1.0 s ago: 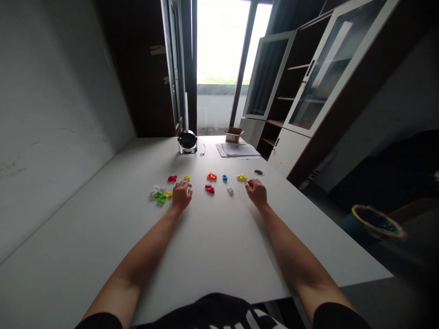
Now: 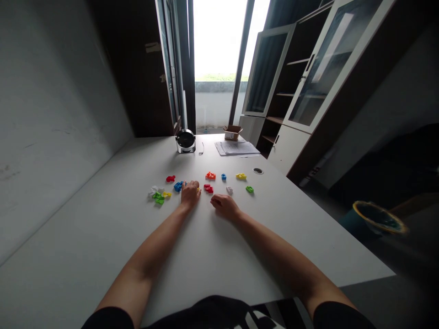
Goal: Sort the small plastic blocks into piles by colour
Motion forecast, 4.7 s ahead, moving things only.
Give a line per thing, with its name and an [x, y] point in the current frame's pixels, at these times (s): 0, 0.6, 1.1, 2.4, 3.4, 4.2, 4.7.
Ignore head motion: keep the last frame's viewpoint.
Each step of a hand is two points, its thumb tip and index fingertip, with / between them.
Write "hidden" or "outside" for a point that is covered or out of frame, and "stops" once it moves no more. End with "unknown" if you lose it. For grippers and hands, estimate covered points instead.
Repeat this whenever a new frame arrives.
yellow plastic block: [198, 190] [196, 190] [204, 185] [213, 193] [213, 193] [228, 179] [250, 176]
left hand: [199, 189]/[200, 188] [198, 191]/[199, 189] [202, 189]/[204, 183] [212, 193]/[211, 192] stops
right hand: [212, 202]/[212, 205] [213, 201]/[213, 204] [215, 197]/[215, 199] [215, 196]/[214, 192] [214, 196]/[214, 190] [230, 180]/[231, 180] [251, 176]/[253, 176]

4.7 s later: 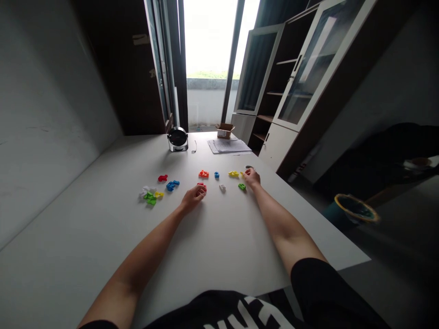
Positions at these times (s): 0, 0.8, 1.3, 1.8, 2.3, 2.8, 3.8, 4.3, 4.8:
yellow plastic block: [159, 195] [159, 195] [159, 195] [159, 195] [168, 186] [175, 188] [191, 193] stops
left hand: [204, 195]/[205, 192] [205, 196]/[207, 195] [203, 195]/[206, 194] [186, 186]/[188, 186] [184, 187]/[187, 185] [184, 194]/[185, 189] [191, 195]/[191, 189] [192, 195]/[191, 189] [193, 192]/[192, 190]
right hand: [242, 174]/[245, 174] [242, 175]/[242, 174] [246, 174]/[245, 174] [243, 180]/[241, 178] [202, 201]/[198, 201] [195, 203]/[193, 204] [197, 199]/[195, 196] stops

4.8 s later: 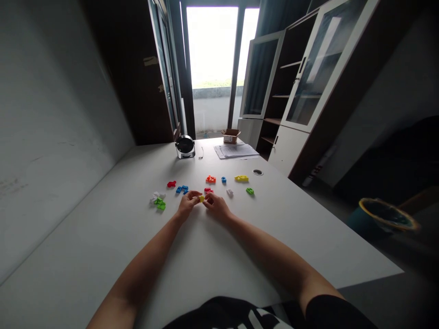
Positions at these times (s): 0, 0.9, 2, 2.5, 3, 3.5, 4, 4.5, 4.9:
yellow plastic block: [202, 198] [204, 200] [207, 198] [206, 198] [202, 199] [206, 196] [247, 174] [244, 176] [245, 177]
right hand: [205, 202]/[205, 201] [205, 203]/[205, 200] [207, 201]/[206, 195] [207, 201]/[207, 196] [205, 200]/[207, 198] [207, 198]/[205, 193] [248, 177]/[249, 173] [245, 177]/[246, 175] [246, 178]/[246, 177]

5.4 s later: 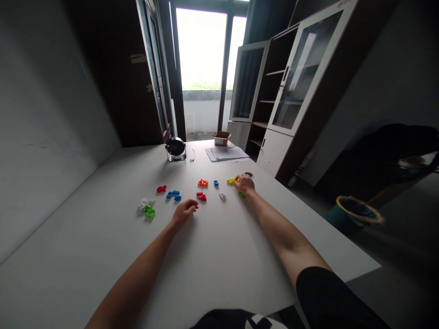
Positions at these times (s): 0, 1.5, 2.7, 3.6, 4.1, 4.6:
yellow plastic block: [237, 181] [235, 190] [237, 180] stops

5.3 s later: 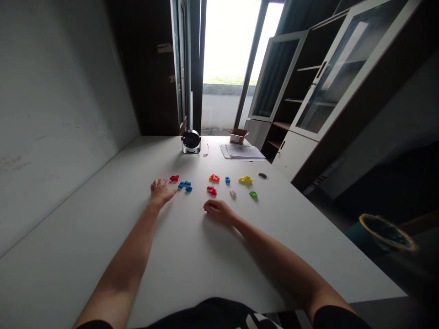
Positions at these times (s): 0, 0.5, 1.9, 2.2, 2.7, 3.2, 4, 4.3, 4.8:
blue plastic block: [189, 188] [189, 188] [191, 192] [191, 193] [193, 192] [194, 192] [200, 197] stops
red plastic block: [174, 178] [176, 178] hidden [187, 184] stops
left hand: [175, 190]/[171, 183] [178, 185]/[175, 177] [194, 193]/[195, 187] [192, 193]/[191, 192] [194, 192]/[193, 193] [192, 195]/[194, 193] [196, 197]/[197, 192] [199, 199]/[201, 193] [201, 201]/[204, 198]
right hand: [207, 208]/[205, 210] [206, 209]/[202, 209] [206, 206]/[202, 207] [206, 203]/[203, 203] [206, 205]/[203, 205] [207, 205]/[203, 205] [206, 204]/[203, 205] [208, 199]/[207, 201] [205, 202]/[207, 203]

